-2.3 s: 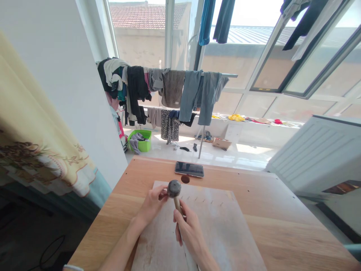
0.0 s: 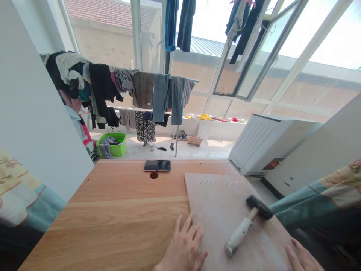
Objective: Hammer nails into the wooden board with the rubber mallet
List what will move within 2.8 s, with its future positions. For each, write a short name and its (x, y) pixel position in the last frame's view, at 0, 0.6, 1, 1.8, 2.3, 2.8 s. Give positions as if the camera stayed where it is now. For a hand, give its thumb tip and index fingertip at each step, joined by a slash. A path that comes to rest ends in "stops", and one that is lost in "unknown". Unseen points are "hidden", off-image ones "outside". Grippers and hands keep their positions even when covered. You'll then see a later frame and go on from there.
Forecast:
pale wooden board: (234, 222) (197, 220) (171, 216) stops
left hand: (206, 253)/(206, 232) (160, 251)/(160, 238) (131, 216)/(137, 209) (151, 193)/(152, 197) (154, 192)/(154, 198) (158, 193)/(161, 197)

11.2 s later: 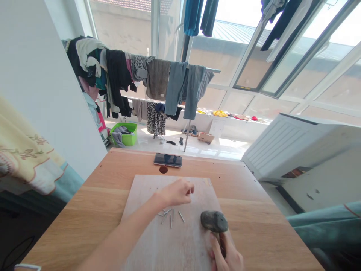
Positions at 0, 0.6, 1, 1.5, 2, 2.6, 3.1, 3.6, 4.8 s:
rubber mallet with white handle: (219, 235) (221, 235) (220, 233) (220, 203) (217, 204) (214, 206) stops
small metal nail: (191, 192) (199, 188) stops
left hand: (186, 197)/(191, 196) (199, 190)/(202, 190) stops
right hand: (212, 233)/(209, 233) (213, 233)/(209, 234) (217, 226)/(212, 235) (219, 192)/(212, 193) (219, 197)/(210, 194) (214, 197)/(207, 196) (214, 199)/(207, 198) (215, 199)/(208, 198) (212, 199)/(206, 198)

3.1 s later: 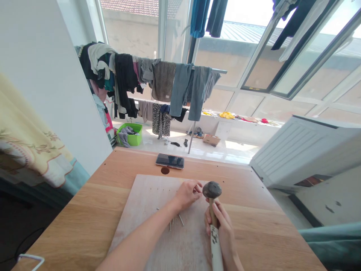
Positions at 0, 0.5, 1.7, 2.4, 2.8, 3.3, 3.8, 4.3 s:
small metal nail: (182, 221) (182, 221) (182, 221) (182, 221) (183, 221) (192, 186) (193, 191) (193, 191)
left hand: (200, 195)/(204, 190) (201, 195)/(204, 190) (199, 195)/(204, 192) (190, 196)/(194, 192) (180, 226)/(181, 221) (191, 189)/(195, 185) (191, 194)/(197, 191) (192, 192)/(197, 192)

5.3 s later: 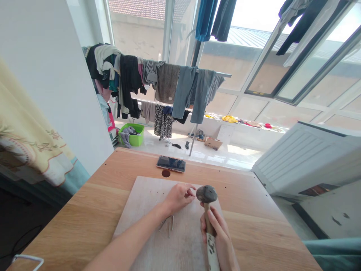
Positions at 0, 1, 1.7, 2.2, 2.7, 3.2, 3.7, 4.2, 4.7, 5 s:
rubber mallet with white handle: (208, 216) (215, 243) (214, 209) (211, 228) (210, 232) (209, 235) (209, 236) (209, 236) (209, 235) (204, 218)
small metal nail: hidden (172, 223) (172, 223) (172, 223) (172, 223) (176, 226) (185, 191) (186, 194) stops
left hand: (193, 198)/(198, 192) (192, 199)/(197, 193) (192, 199)/(196, 191) (192, 200)/(196, 190) (182, 204)/(184, 202) (175, 228)/(176, 228) (184, 193)/(188, 190) (185, 196)/(190, 194) stops
right hand: (207, 209)/(201, 207) (209, 245)/(209, 241) (208, 201)/(204, 199) (208, 223)/(203, 221) unknown

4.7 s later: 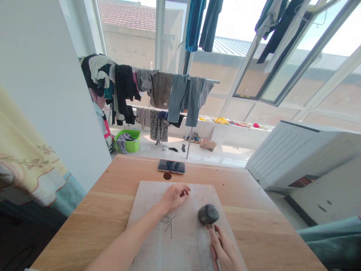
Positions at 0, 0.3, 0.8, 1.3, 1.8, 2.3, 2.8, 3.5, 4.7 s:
rubber mallet with white handle: (212, 229) (207, 213) (199, 203) (200, 209) (206, 228) (206, 229) (207, 229) (207, 228) (190, 205)
small metal nail: hidden hidden hidden hidden (176, 223) (180, 191) (183, 193) (181, 195) (178, 195)
left hand: (186, 197)/(190, 194) (186, 197)/(190, 192) (186, 197)/(192, 190) (187, 198)/(190, 190) (175, 221)/(175, 218) (175, 193)/(179, 196) (177, 195)/(181, 200) stops
right hand: (209, 228)/(204, 228) (205, 211)/(201, 211) (196, 200)/(193, 201) (198, 208)/(194, 207) (203, 228)/(198, 226) (203, 228)/(198, 229) (204, 227)/(199, 231) (203, 226)/(199, 229) (187, 202)/(184, 206)

